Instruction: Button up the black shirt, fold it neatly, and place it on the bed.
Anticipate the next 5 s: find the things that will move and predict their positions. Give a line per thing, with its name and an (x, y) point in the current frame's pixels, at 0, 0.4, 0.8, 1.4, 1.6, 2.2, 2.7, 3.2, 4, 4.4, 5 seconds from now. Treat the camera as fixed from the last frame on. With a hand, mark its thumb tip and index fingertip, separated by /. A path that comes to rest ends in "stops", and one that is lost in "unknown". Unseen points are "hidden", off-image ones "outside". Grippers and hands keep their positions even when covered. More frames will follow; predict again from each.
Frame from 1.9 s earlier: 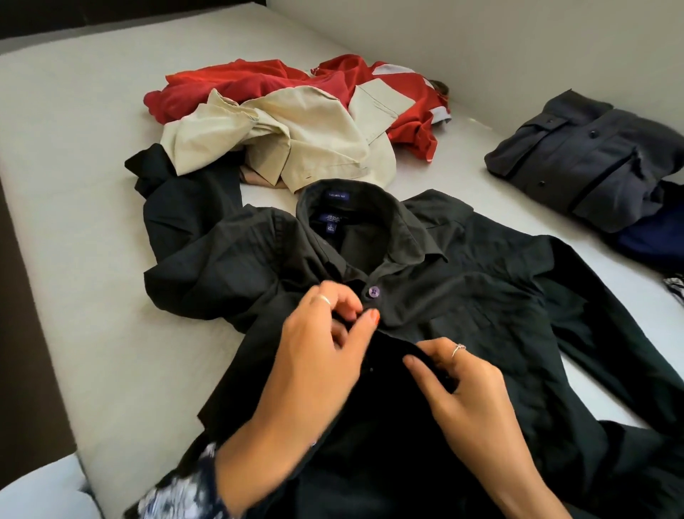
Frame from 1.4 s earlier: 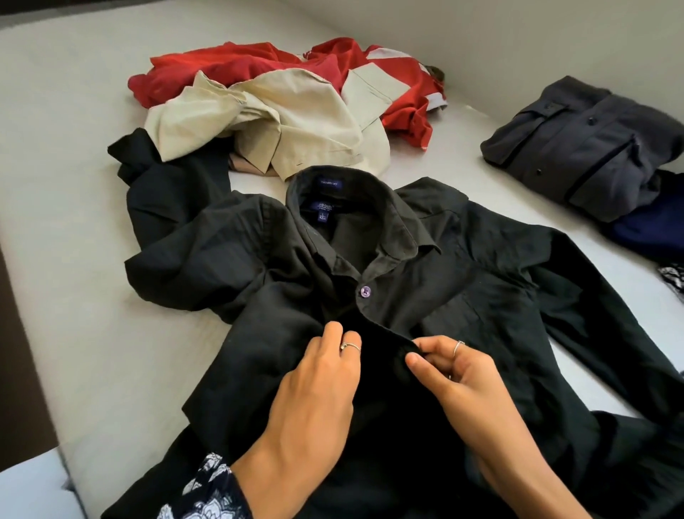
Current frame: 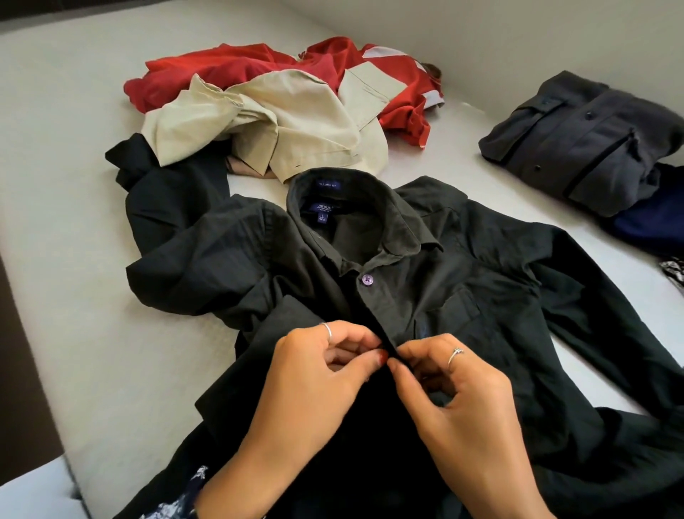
black button-up shirt: (385, 337) (383, 332) (385, 332) (385, 333) (382, 332) (384, 346) (363, 329) (336, 322) (367, 327) (365, 335) (365, 333)
left hand: (382, 354)/(388, 349) (391, 355)/(395, 352) (392, 356)/(394, 354) (405, 350)/(397, 365) (402, 343)/(385, 368) (399, 314)/(376, 346) (357, 234)/(357, 267) (307, 198)/(320, 224) (342, 265)/(344, 252) (356, 298)/(364, 267) (360, 258)/(369, 248)
right hand: (388, 363)/(388, 362) (392, 367)/(391, 362) (406, 355)/(393, 360) (386, 358)/(391, 358) (386, 363)/(386, 354) (392, 336)/(391, 341) (360, 242)/(356, 249) (318, 207)/(314, 214) (367, 230)/(356, 232) (374, 302)/(363, 263) (363, 282)/(363, 303)

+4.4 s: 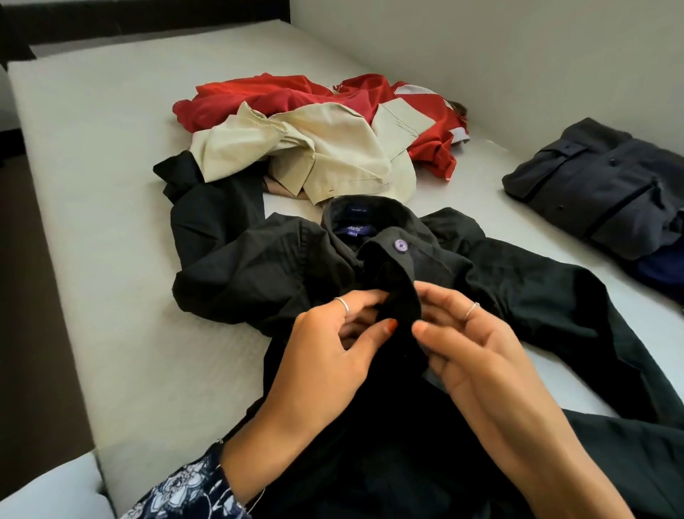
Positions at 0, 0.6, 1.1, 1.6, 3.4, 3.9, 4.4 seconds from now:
black button-up shirt: (401, 358) (405, 357) (468, 335) (518, 378) (498, 348) (468, 326) (459, 318)
left hand: (392, 322)/(402, 293) (401, 285)/(411, 276) (470, 201)/(504, 193) (532, 342)/(536, 338) (498, 391)/(496, 373) (493, 396)/(492, 397) (478, 387)/(473, 385)
right hand: (414, 328)/(402, 289) (407, 308)/(405, 328) (503, 195)/(493, 209) (547, 334)/(531, 339) (492, 403)/(504, 387) (493, 386)/(490, 379) (489, 410)/(457, 398)

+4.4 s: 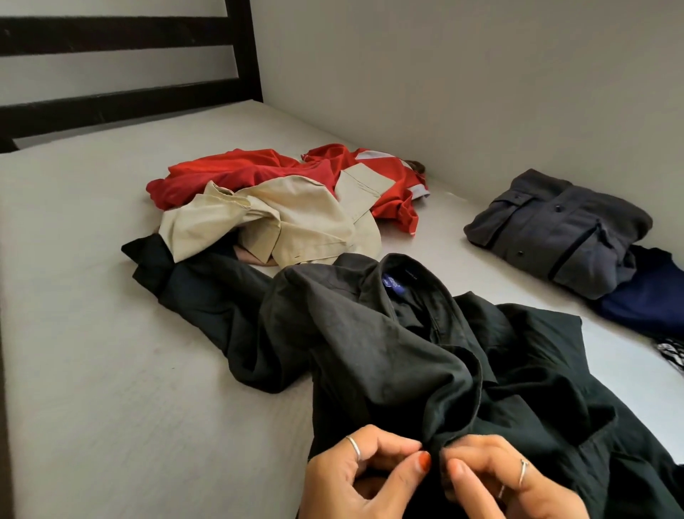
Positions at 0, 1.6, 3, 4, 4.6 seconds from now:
black button-up shirt: (417, 396) (419, 409) (426, 421) (420, 418) (426, 408)
left hand: (446, 473)/(437, 475) (436, 445)/(422, 462) (433, 458)/(423, 480) (447, 450)/(433, 490) (438, 442)/(434, 451)
right hand: (446, 515)/(423, 491) (434, 474)/(427, 466) (421, 486)/(433, 475) outside/(450, 480) outside/(432, 425)

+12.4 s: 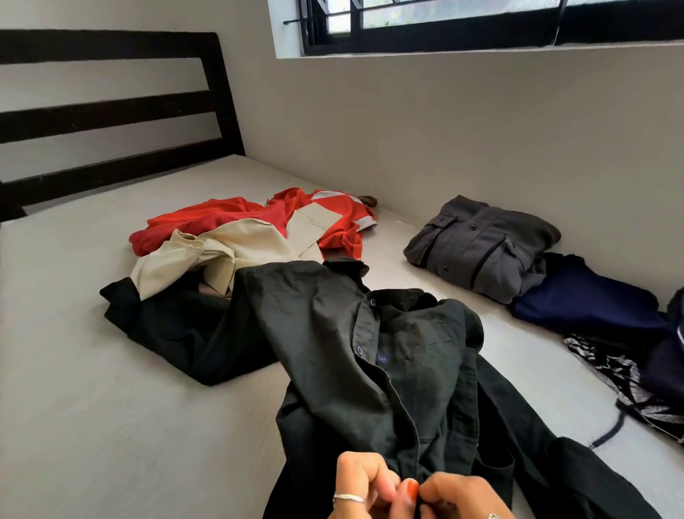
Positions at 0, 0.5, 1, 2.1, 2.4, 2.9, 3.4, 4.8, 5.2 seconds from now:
black button-up shirt: hidden (389, 362) (394, 395) (438, 387) (426, 347) (438, 341) (439, 345) (416, 368) (422, 367)

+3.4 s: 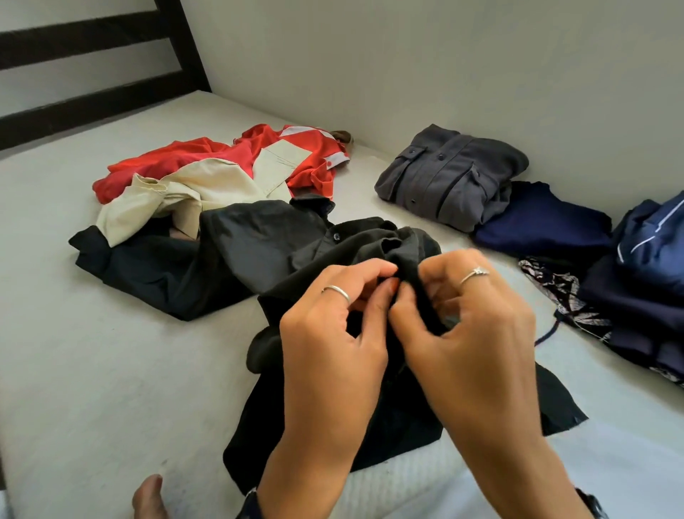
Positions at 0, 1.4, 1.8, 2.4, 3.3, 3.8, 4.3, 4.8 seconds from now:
black button-up shirt: (369, 257) (352, 280) (357, 279) (354, 269) (365, 302) (367, 297) (360, 285) (364, 272)
left hand: (388, 277)/(395, 261) (390, 293)/(401, 284) (404, 285)/(409, 296) (386, 277)/(399, 298) (385, 195)/(371, 226) (357, 301)/(356, 289) (379, 302)/(378, 300) (386, 287)/(383, 287)
right hand: (400, 284)/(410, 281) (389, 301)/(392, 301) (396, 301)/(397, 289) (391, 292)/(388, 291) (393, 291)/(398, 310) (404, 301)/(385, 298) (399, 305)/(386, 305) (397, 304)/(402, 304)

